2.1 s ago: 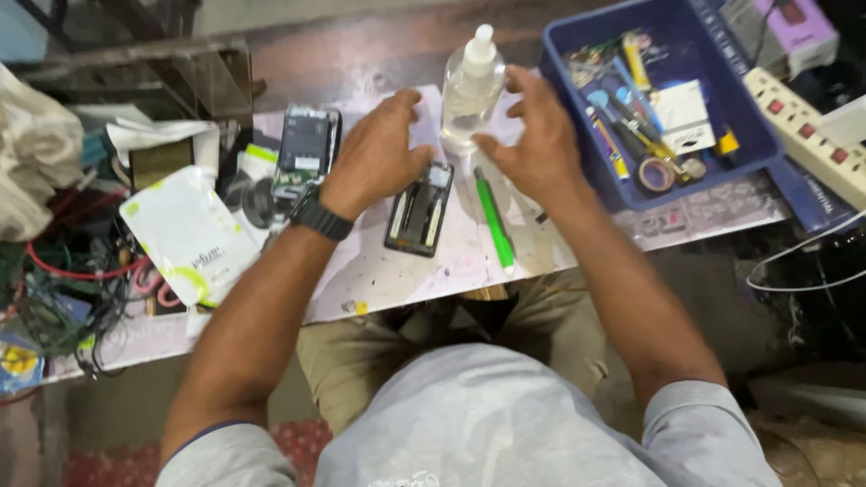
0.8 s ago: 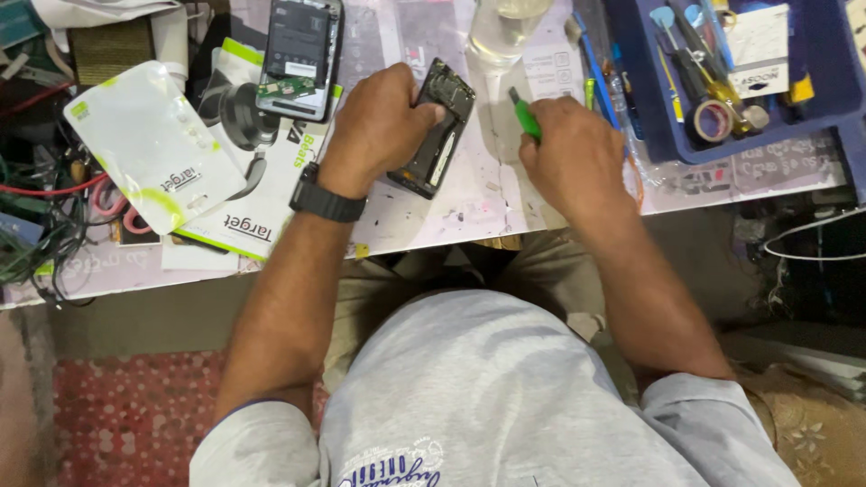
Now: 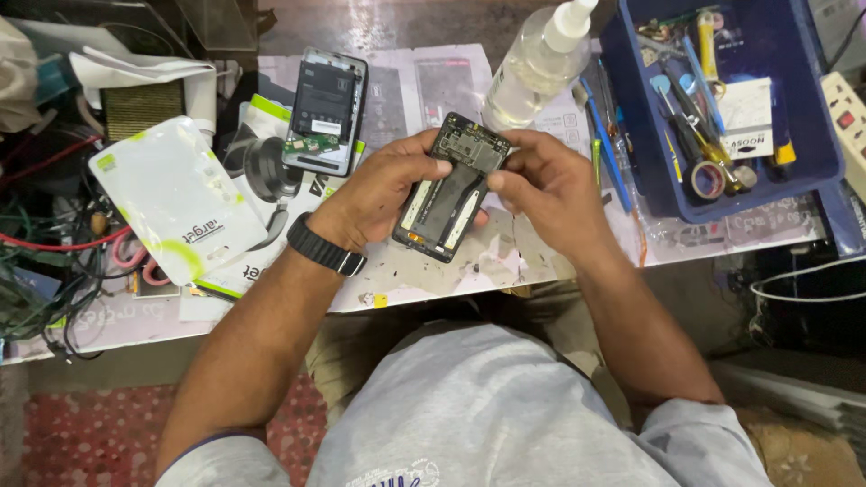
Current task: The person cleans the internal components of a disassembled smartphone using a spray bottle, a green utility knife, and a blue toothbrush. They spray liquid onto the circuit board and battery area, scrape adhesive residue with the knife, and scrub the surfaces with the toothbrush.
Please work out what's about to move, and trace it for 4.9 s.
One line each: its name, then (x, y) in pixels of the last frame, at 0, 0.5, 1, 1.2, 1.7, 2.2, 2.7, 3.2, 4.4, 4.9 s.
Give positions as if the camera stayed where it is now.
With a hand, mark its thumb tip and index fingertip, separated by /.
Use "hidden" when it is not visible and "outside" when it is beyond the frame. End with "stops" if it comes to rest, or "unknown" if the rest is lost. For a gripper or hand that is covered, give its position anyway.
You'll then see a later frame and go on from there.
disassembled smartphone with exposed circuit board: (452, 187) (461, 187) stops
small metal shield plate: (483, 157) (490, 167) (494, 170) (492, 171) hidden hidden hidden hidden (494, 180) (493, 178)
left hand: (445, 168)/(479, 147) (452, 176)/(485, 155) (452, 173)/(486, 155) (455, 171)/(488, 160) (461, 177)/(489, 165) (464, 183)/(492, 168) (456, 167)/(489, 167) stops
right hand: (496, 181)/(499, 144) (506, 176)/(502, 142) (507, 183)/(506, 147) (507, 186)/(504, 150) (499, 173)/(504, 152) (488, 175)/(499, 161) (494, 172)/(499, 165) (500, 161)/(501, 164) (505, 176)/(500, 162) (512, 171)/(499, 161)

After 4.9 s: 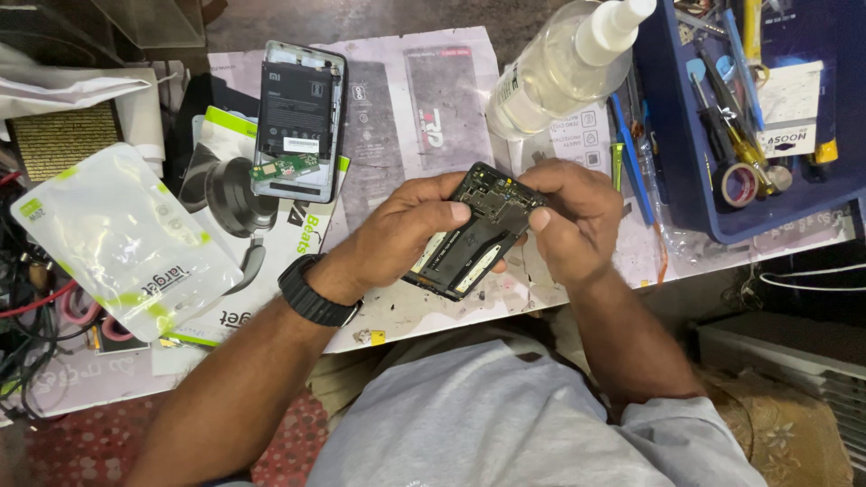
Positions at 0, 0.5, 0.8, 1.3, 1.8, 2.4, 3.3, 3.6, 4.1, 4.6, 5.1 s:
small metal shield plate: (511, 216) (511, 217) (509, 213) (509, 211) (512, 213) (509, 211) (509, 211) (512, 210) (507, 209) (509, 208) (509, 187)
left hand: (465, 211)/(507, 199) (463, 214)/(509, 199) (461, 210)/(505, 203) (462, 208)/(504, 200) (453, 203)/(506, 190) (453, 189)/(505, 189) (451, 197)/(501, 190) (458, 205)/(502, 191) (450, 194)/(505, 186) (457, 190)/(510, 182) (490, 205)/(502, 183)
right hand: (535, 213)/(518, 192) (537, 214)/(519, 193) (534, 217)/(518, 191) (528, 215)/(515, 188) (534, 222)/(515, 186) (533, 221)/(519, 194) (531, 223)/(516, 196) (533, 217)/(517, 195) (529, 220)/(517, 194) (524, 221)/(515, 195) (728, 194)/(753, 170)

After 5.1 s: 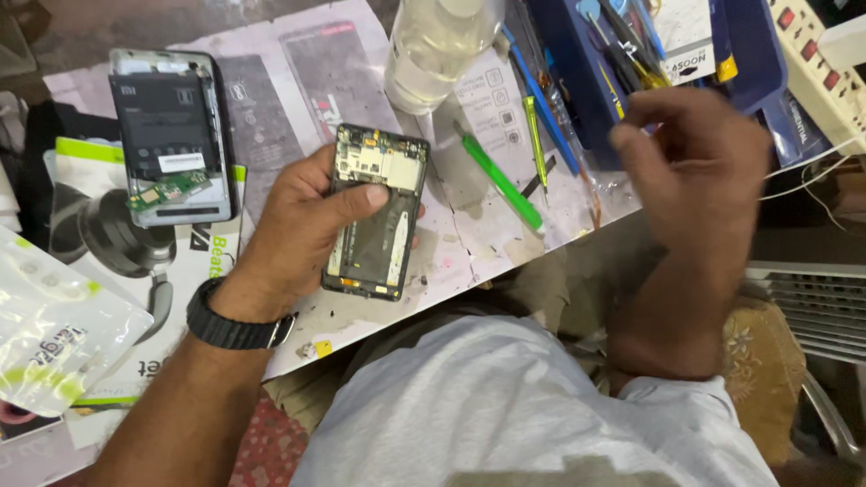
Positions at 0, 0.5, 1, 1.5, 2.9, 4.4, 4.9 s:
disassembled smartphone with exposed circuit board: (375, 212) (367, 215) (361, 218) (359, 210) (363, 205) (363, 197) (363, 197)
green utility knife: (499, 180) (469, 166) (551, 279) (485, 253) (495, 251) (510, 202) (489, 239)
small metal shield plate: (401, 170) (397, 173) (388, 174) (381, 169) (386, 161) (381, 152) (382, 150)
left hand: (383, 193)/(395, 167) (381, 203)/(383, 167) (368, 204)/(379, 176) (368, 196)/(374, 166) (376, 191)/(376, 157) (374, 180)/(371, 151) (374, 178)/(371, 151)
right hand: (614, 129)/(630, 101) (479, 179)/(459, 136) (500, 234)/(508, 203) (447, 233)/(445, 197) (455, 220)/(456, 181) (467, 196)/(457, 159) (448, 212)/(445, 177)

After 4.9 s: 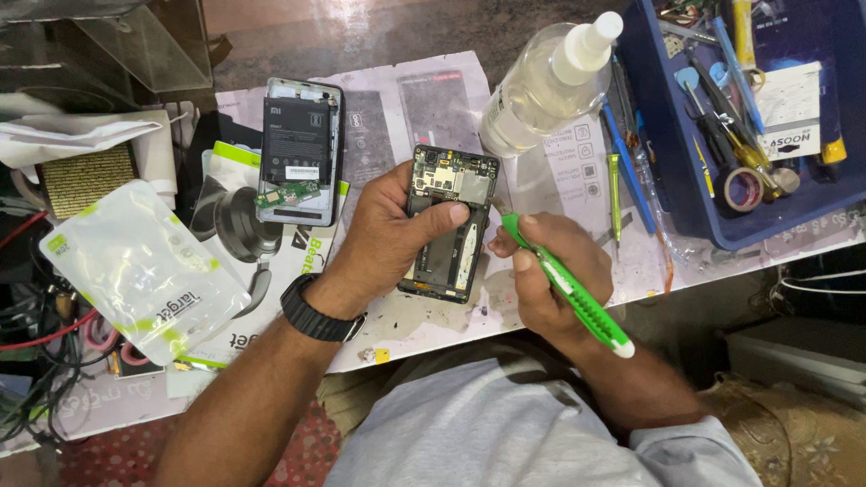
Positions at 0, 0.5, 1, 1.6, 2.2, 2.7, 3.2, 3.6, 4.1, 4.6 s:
green utility knife: (566, 283) (560, 288) (558, 287) (580, 259) (554, 281) (569, 276) (578, 251) (572, 240) (574, 234) (583, 258)
right hand: (525, 252)/(529, 220) (521, 252)/(529, 225) (519, 250)/(526, 223) (539, 245)/(536, 212) (515, 248)/(518, 224) (519, 237)/(524, 217) (529, 224)/(532, 204) (535, 218)/(532, 201) (535, 217)/(532, 201) (546, 234)/(549, 210)

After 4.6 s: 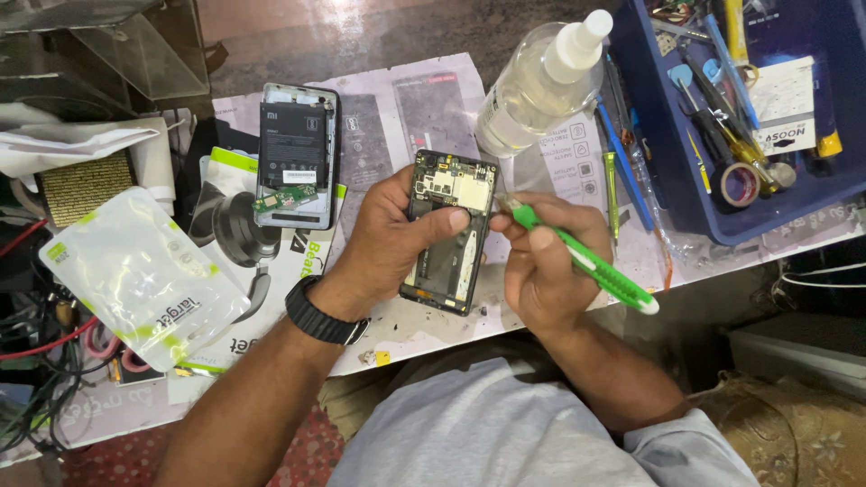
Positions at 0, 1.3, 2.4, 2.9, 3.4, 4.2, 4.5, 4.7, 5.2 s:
disassembled smartphone with exposed circuit board: (448, 233) (455, 230) (468, 245) (472, 249) (472, 253) (463, 241) (463, 236) (465, 233) (457, 236)
green utility knife: (580, 256) (588, 274) (597, 329) (618, 332) (629, 343) (632, 269) (636, 246) (630, 252) (613, 230)
small metal shield plate: (474, 193) (479, 202) (487, 248) hidden hidden (488, 229) (486, 220) (487, 218) (480, 210)
left hand: (462, 214)/(466, 188) (470, 224)/(468, 196) (470, 259)/(476, 231) (475, 266)/(483, 246) (476, 272)/(485, 252) (476, 246)/(475, 221) (476, 239)/(477, 211) (476, 237)/(478, 209) (478, 226)/(467, 186)
right hand: (543, 232)/(546, 208) (544, 242)/(550, 220) (547, 296)/(567, 274) (559, 307)/(576, 287) (549, 307)/(575, 292) (556, 253)/(568, 230) (561, 234)/(566, 214) (556, 237)/(563, 217) (542, 215)/(554, 198)

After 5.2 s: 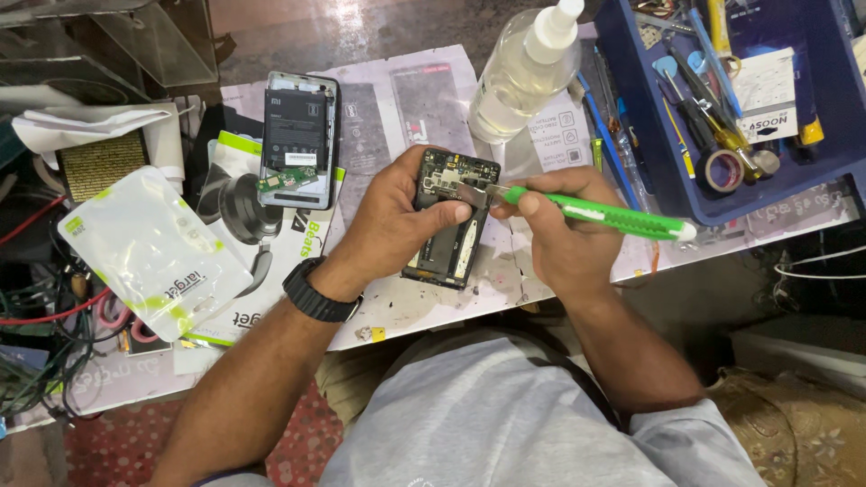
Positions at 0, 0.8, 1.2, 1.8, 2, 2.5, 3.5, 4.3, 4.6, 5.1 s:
disassembled smartphone with exposed circuit board: (449, 219) (444, 209) (443, 209) (426, 202) (426, 201) (420, 194) (115, 145) (154, 136) (372, 174) (454, 211)
green utility knife: (595, 212) (580, 233) (515, 254) (521, 276) (515, 282) (519, 271) (383, 186) (363, 186) (517, 234) (557, 205)
small metal shield plate: (471, 195) (463, 195) (461, 202) (474, 218) (474, 225) (474, 215) hidden hidden hidden (311, 152)
left hand: (469, 209)/(459, 172) (458, 201)/(450, 168) (457, 203)/(450, 168) (433, 188)/(428, 160) (433, 185)/(430, 158) (425, 178)/(424, 149) (10, 76)/outside (95, 78)/(20, 14) (373, 161)/(366, 103) (447, 205)/(463, 171)
right hand: (529, 199)/(541, 184) (534, 223)/(532, 191) (463, 222)/(493, 210) (491, 218)/(507, 242) (487, 223)/(501, 253) (484, 216)/(509, 230) (370, 167)/(348, 162) (344, 169)/(329, 160) (466, 207)/(482, 182) (498, 195)/(512, 168)

